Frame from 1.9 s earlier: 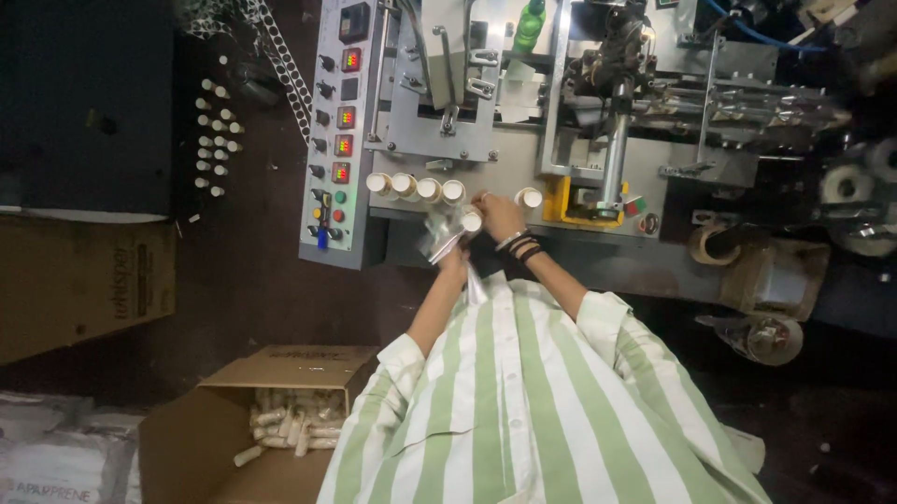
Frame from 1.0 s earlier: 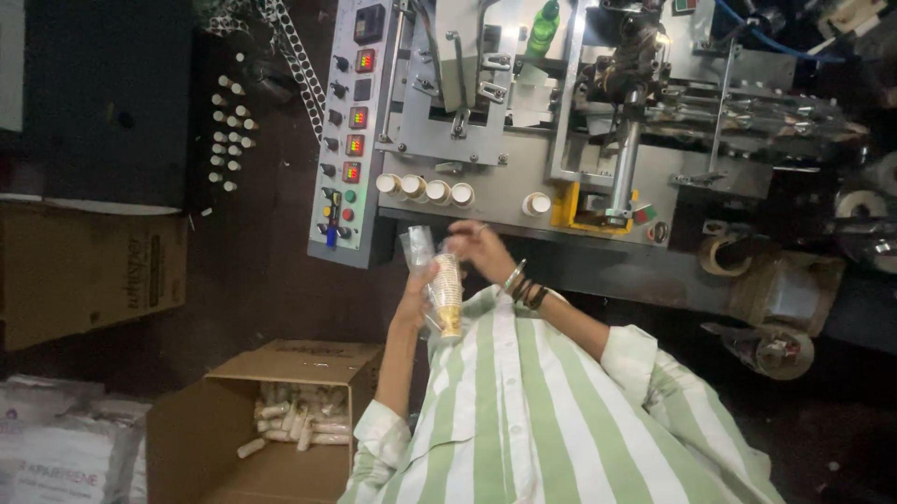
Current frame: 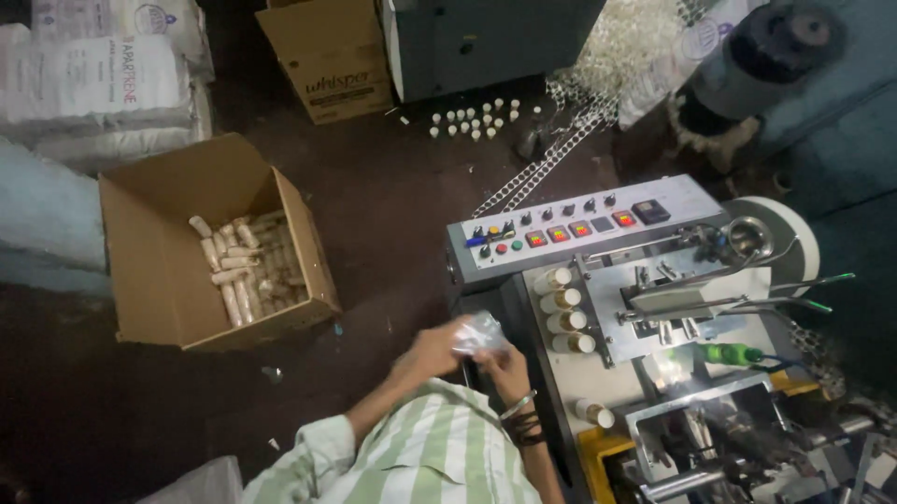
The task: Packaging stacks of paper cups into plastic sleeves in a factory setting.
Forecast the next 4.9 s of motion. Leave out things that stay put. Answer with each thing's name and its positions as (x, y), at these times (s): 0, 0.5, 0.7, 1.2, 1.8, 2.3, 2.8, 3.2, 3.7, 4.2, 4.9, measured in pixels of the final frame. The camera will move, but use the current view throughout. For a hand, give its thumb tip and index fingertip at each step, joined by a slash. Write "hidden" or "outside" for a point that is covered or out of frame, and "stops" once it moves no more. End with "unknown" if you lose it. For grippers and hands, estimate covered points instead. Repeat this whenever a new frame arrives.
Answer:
bundle of clear plastic sleeves: (479, 335) (545, 332) (555, 352) (552, 344) (550, 335) (543, 324) (530, 308) (542, 294) (536, 326) (519, 313) (446, 301)
stack of paper cups: (573, 343) (573, 343) (573, 343) (573, 343) (573, 343) (573, 343) (573, 343) (580, 330) (476, 372) (489, 354) hidden
clear plastic sleeve: hidden hidden hidden hidden (540, 370) (509, 377) (508, 370) (546, 345) (484, 371) (496, 353) hidden
left hand: (460, 349)/(469, 320) (547, 359)/(541, 363) (552, 374)/(557, 354) (549, 366)/(552, 347) (547, 363)/(551, 358) (546, 362)/(541, 363) (537, 349)/(537, 352) (561, 321)/(561, 317) (518, 364)/(537, 360) (521, 333)/(527, 343) (438, 315)/(446, 294)
right hand: (485, 354)/(486, 333) (564, 376)/(556, 375) (579, 378)/(569, 388) (571, 371)/(576, 365) (573, 362)/(573, 349) (557, 368)/(546, 379) (563, 369)/(555, 364) (606, 324)/(605, 340) (526, 361)/(513, 359) (532, 339)/(535, 326) (508, 337)/(511, 327)

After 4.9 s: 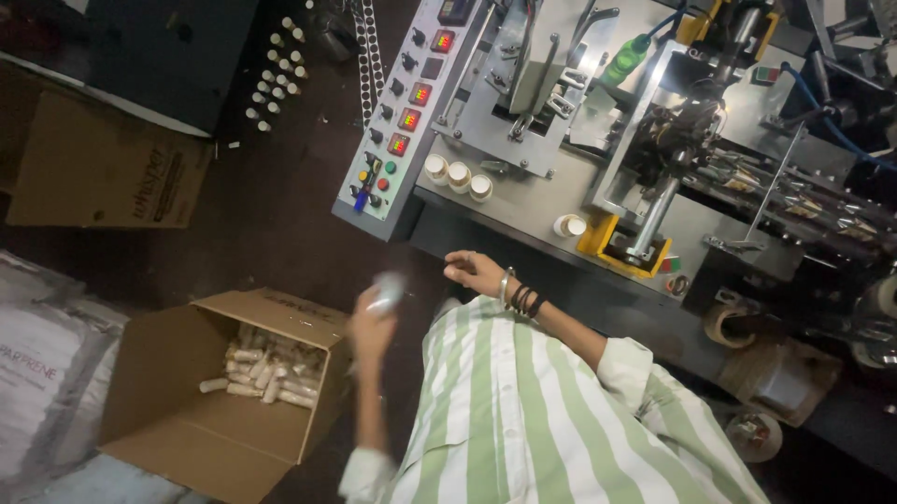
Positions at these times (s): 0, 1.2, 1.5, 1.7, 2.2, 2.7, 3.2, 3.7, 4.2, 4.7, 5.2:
bundle of clear plastic sleeves: (384, 293) (473, 248) (450, 243) (463, 230) (447, 235) (445, 232) (466, 259) (434, 190) (433, 255) (460, 236) (467, 236)
stack of paper cups: (479, 188) (479, 188) (479, 188) (479, 188) (479, 188) (479, 188) (479, 188) (482, 181) (477, 219) (463, 270) (463, 284)
clear plastic sleeve: hidden (494, 256) (504, 264) (480, 280) (467, 271) (420, 258) (448, 295) (468, 213) (467, 229) (461, 272) (470, 279)
left hand: (389, 309)/(378, 289) (481, 262)/(480, 260) (462, 252)/(472, 248) (488, 251)/(492, 246) (482, 271)/(478, 249) (473, 250)/(472, 252) (478, 289)/(477, 283) (482, 196)/(484, 190) (463, 218)/(455, 206) (451, 261)/(467, 247) (473, 259)/(493, 254)
right hand: (449, 271)/(446, 260) (505, 240)/(503, 248) (520, 231)/(512, 230) (500, 234)/(491, 236) (492, 240)/(491, 243) (495, 245)/(495, 259) (478, 290)/(486, 296) (491, 167)/(489, 163) (494, 205)/(492, 198) (502, 236)/(487, 257) (507, 228)/(496, 238)

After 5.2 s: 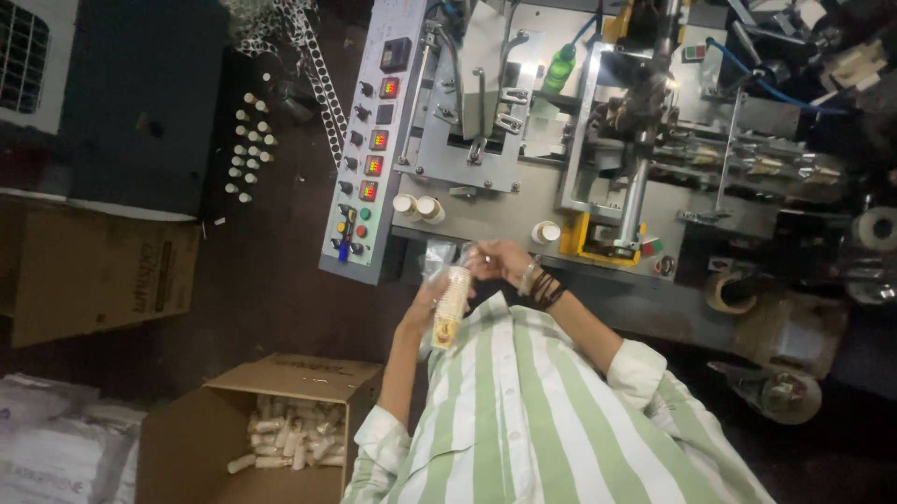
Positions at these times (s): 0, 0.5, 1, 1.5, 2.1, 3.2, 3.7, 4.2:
bundle of clear plastic sleeves: (437, 262) (405, 285) (276, 422) (463, 278) (487, 275) (457, 256) (441, 265) (435, 259)
stack of paper cups: (450, 307) (438, 328) hidden hidden hidden hidden hidden hidden
clear plastic sleeve: (451, 302) (438, 324) hidden hidden hidden hidden hidden hidden
clear plastic sleeve: hidden hidden hidden hidden hidden hidden (478, 276) (462, 287)
left hand: (447, 284)/(467, 274) (422, 301)/(435, 291) (308, 399)/(299, 411) (485, 299)/(444, 258) (497, 297)/(489, 283) (477, 268)/(469, 264) (455, 267)/(467, 268) (449, 264)/(453, 254)
right hand: (477, 246)/(470, 257) (435, 292)/(429, 277) (445, 266)/(439, 260) (471, 261)/(468, 255) (494, 253)/(498, 262) (495, 254)/(487, 261) (489, 255)/(489, 263) (471, 257)/(462, 259)

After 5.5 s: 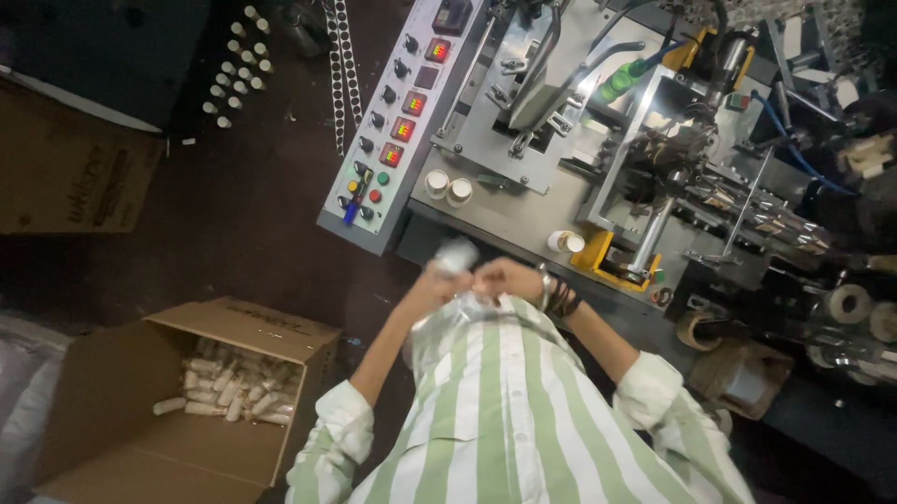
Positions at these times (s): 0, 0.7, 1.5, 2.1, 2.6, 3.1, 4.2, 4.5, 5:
bundle of clear plastic sleeves: (453, 259) (429, 247) (439, 250) (268, 355) (469, 260) (482, 254) (568, 261) (559, 248) (501, 206)
stack of paper cups: (460, 192) (441, 269) (446, 309) hidden hidden hidden hidden hidden hidden
clear plastic sleeve: (446, 319) (439, 272) (446, 304) hidden hidden hidden hidden hidden hidden
long stack of paper cups: hidden hidden hidden hidden hidden hidden hidden outside (532, 248)
left hand: (468, 294)/(473, 288) (444, 242)/(456, 248) (456, 261)/(468, 258) (294, 359)/(285, 358) (487, 274)/(487, 273) (497, 264)/(497, 273) (573, 268)/(577, 271) (573, 249)/(572, 265) (530, 213)/(535, 173)
right hand: (477, 293)/(477, 297) (459, 233)/(460, 239) (457, 269)/(452, 258) (491, 270)/(497, 293) (559, 293)/(542, 289) (753, 384)/(726, 374) (840, 346)/(844, 326) (770, 322)/(787, 298) (535, 304)/(537, 258)

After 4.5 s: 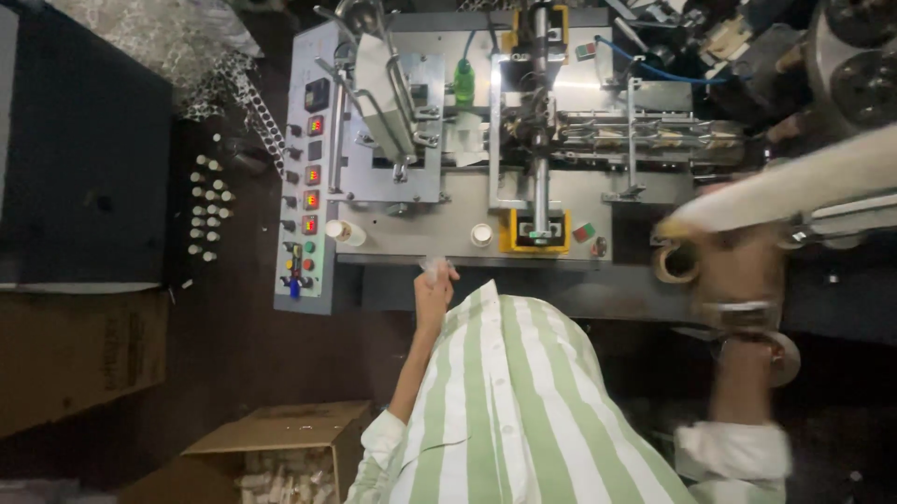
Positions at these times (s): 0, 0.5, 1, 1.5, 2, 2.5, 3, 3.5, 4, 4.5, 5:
bundle of clear plastic sleeves: (432, 270) (294, 270) (334, 337) (314, 338) (292, 337) (272, 336) (282, 332) (293, 328) (310, 327) (288, 326) (294, 325)
long stack of paper cups: (785, 188) (364, 288) (395, 299) (345, 301) (309, 331) (292, 335) (295, 332) (328, 322) (348, 305) (311, 323) (318, 322)
stack of paper cups: hidden hidden hidden hidden (400, 235) (380, 244) stops
left hand: (442, 266)/(453, 279) (308, 267)/(321, 229) (344, 353)/(355, 324) (325, 350)/(330, 304) (299, 347)/(312, 306) (286, 342)/(289, 309) (287, 340)/(294, 306) (299, 332)/(325, 309) (317, 322)/(337, 322) (301, 320)/(318, 324) (304, 318)/(327, 320)
right hand: (616, 258)/(624, 230) (410, 332)/(395, 291) (426, 255)/(432, 245) (352, 287)/(357, 278) (358, 261)/(373, 243) (359, 256)/(363, 227) (336, 245)/(347, 217) (343, 293)/(356, 264) (344, 315)/(358, 293) (382, 256)/(399, 239) (382, 273)/(398, 249)

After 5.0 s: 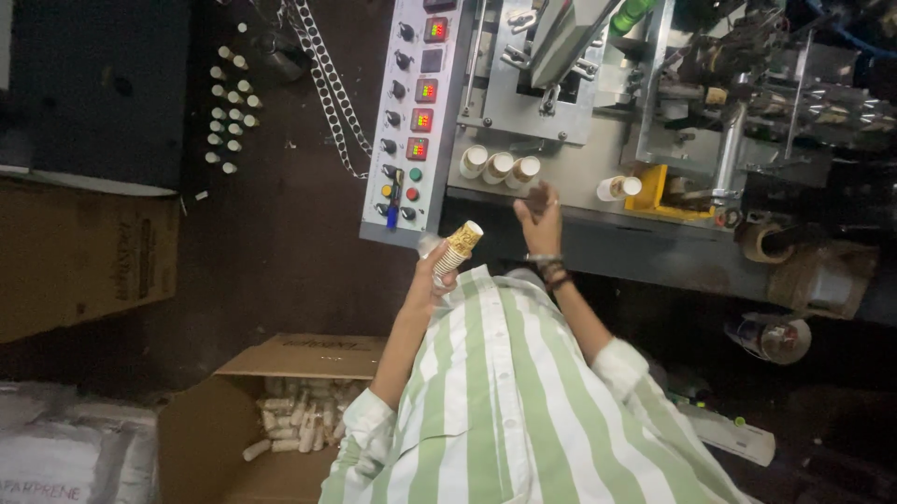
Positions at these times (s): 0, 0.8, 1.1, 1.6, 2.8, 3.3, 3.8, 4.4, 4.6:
bundle of clear plastic sleeves: (429, 248) (477, 249) (478, 245) (485, 237) (478, 241) (483, 244) (482, 251) (516, 250) (537, 243)
short stack of paper cups: (618, 188) (618, 188) (620, 193) (520, 238) (512, 246) (602, 199) stops
long stack of paper cups: (457, 249) (660, 203) (639, 188) (536, 204) hidden hidden hidden hidden hidden
left hand: (445, 242)/(464, 249) (502, 255)/(512, 250) (499, 254)/(507, 253) (498, 236)/(514, 251) (493, 240)/(508, 250) (498, 245)/(516, 246) (482, 238)/(495, 235) (529, 248)/(531, 238) (541, 256)/(542, 251)
right hand: (517, 206)/(538, 183) (630, 194)/(670, 192) (601, 189)/(635, 197) (524, 246)/(538, 212) (533, 235)/(546, 209) (583, 201)/(612, 189) (531, 252)/(525, 235) (525, 269)/(530, 251) (552, 254)/(554, 246)

